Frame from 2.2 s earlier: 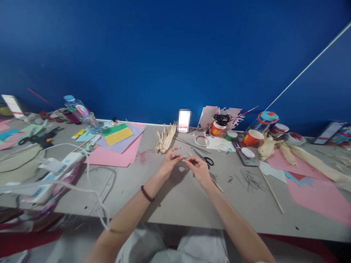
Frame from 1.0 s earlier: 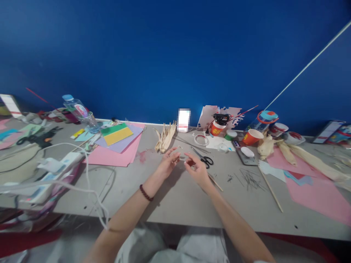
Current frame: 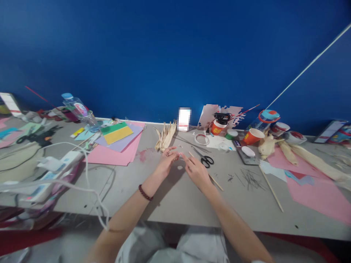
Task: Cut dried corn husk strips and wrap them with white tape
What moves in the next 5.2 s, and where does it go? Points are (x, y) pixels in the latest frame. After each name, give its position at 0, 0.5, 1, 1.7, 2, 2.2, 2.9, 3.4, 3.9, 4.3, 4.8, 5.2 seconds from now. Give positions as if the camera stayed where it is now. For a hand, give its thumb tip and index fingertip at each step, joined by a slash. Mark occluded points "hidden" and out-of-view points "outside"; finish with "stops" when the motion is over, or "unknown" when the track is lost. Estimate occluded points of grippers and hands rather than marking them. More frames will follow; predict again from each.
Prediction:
small taped corn husk piece: (180, 155) (181, 155) (181, 155) (180, 155) (181, 155) (181, 154) (181, 154) (182, 153) (185, 158) stops
left hand: (179, 153)/(176, 149) (180, 153)/(176, 148) (180, 153)/(175, 148) (180, 153)/(176, 148) (180, 153)/(176, 148) (181, 154)/(176, 148) (181, 154)/(177, 149) (182, 154)/(178, 150) (186, 158)/(183, 153) (187, 159)/(184, 154) (187, 159)/(184, 154) (187, 160)/(186, 158)
right hand: (188, 164)/(181, 154) (189, 164)/(181, 154) (189, 164)/(181, 154) (189, 164)/(181, 154) (189, 164)/(182, 154) (189, 164)/(182, 154) (190, 161)/(188, 157) (189, 163)/(186, 165) (187, 160)/(187, 160) stops

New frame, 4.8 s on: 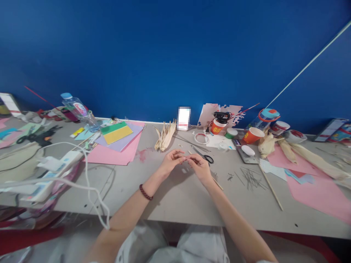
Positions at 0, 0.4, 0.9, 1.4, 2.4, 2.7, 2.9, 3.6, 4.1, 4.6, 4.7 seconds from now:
small taped corn husk piece: (186, 158) (187, 157) (186, 156) (186, 157) (188, 156) (187, 159) (183, 158) (178, 154) (177, 152) (179, 155) (181, 155)
left hand: (187, 158)/(184, 154) (187, 159)/(186, 157) (186, 158)/(185, 159) (187, 158)/(185, 160) (187, 158)/(186, 159) (187, 160)/(186, 160) (185, 159)/(184, 159) (180, 152)/(177, 153) (178, 151)/(176, 152) (180, 153)/(178, 153) (181, 154)/(179, 155)
right hand: (189, 159)/(186, 159) (189, 158)/(188, 159) (190, 159)/(187, 158) (189, 159)/(189, 160) (191, 157)/(189, 158) (190, 158)/(188, 158) (192, 154)/(189, 152) (182, 146)/(181, 148) (182, 147)/(181, 146) (184, 156)/(184, 154) (184, 156)/(184, 155)

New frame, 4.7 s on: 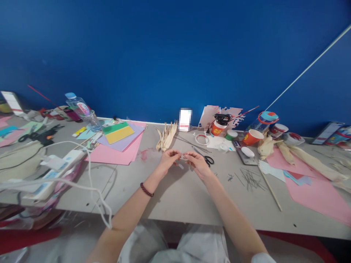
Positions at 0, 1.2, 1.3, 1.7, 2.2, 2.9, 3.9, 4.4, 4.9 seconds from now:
right hand: (185, 156)/(185, 155) (185, 157)/(186, 156) (186, 157)/(187, 156) (187, 156)/(187, 155) (187, 156)/(187, 152) (187, 155)/(187, 153) (189, 154)/(189, 149) stops

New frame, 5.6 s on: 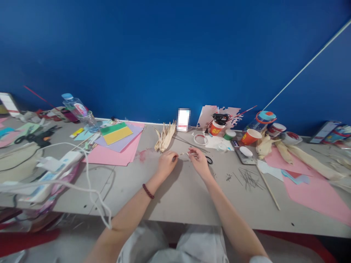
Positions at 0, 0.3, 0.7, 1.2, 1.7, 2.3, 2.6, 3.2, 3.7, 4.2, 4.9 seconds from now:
small taped corn husk piece: (180, 156) (179, 156) (179, 157) (176, 154) (174, 153) (172, 152) (172, 152) (172, 152) (172, 152) (172, 152) hidden
left hand: (176, 157)/(178, 158) (175, 158)/(176, 159) (175, 158)/(176, 160) (170, 155)/(171, 157) (171, 155)/(172, 155) (159, 146)/(158, 141) (155, 148)/(156, 141) (156, 147)/(156, 140) (157, 148)/(156, 140) (157, 148)/(156, 140) (166, 145)/(167, 141)
right hand: (190, 154)/(189, 149) (188, 157)/(184, 154) (184, 162)/(179, 157) (184, 160)/(181, 155) (186, 159)/(182, 155) (192, 155)/(189, 151) (196, 152)/(193, 149) (187, 133)/(185, 131) (187, 133)/(186, 132) (189, 132)/(188, 132) (184, 143)/(183, 143)

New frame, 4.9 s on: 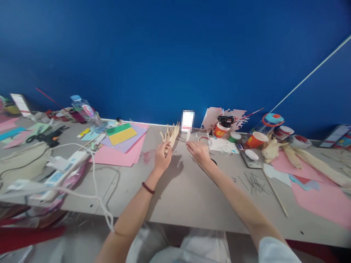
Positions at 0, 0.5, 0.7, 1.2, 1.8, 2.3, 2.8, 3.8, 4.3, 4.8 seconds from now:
black-handled scissors: (213, 161) (213, 161) (213, 161) (213, 161) (213, 161) (213, 161) (213, 161) (197, 163) (191, 167) (192, 167)
long corn husk strip: (167, 148) (179, 168) (177, 173) (182, 159) (179, 155) (169, 150) (156, 145) (158, 146) (168, 150) (172, 151)
left hand: (170, 147)/(171, 143) (184, 157)/(182, 160) (189, 166)/(185, 170) (190, 169)/(192, 166) (189, 160)/(188, 164) (181, 152)/(180, 157) (167, 145)/(167, 149) (172, 146)/(172, 149) (181, 152)/(181, 155) (185, 155)/(184, 158)
right hand: (188, 145)/(187, 145) (188, 165)/(187, 158) (191, 161)/(191, 155) (195, 159)/(194, 156) (192, 161)/(192, 158) (209, 170)/(208, 171) (214, 174)/(212, 174) (197, 163)/(198, 165) (187, 171)/(187, 169) (189, 169)/(187, 170)

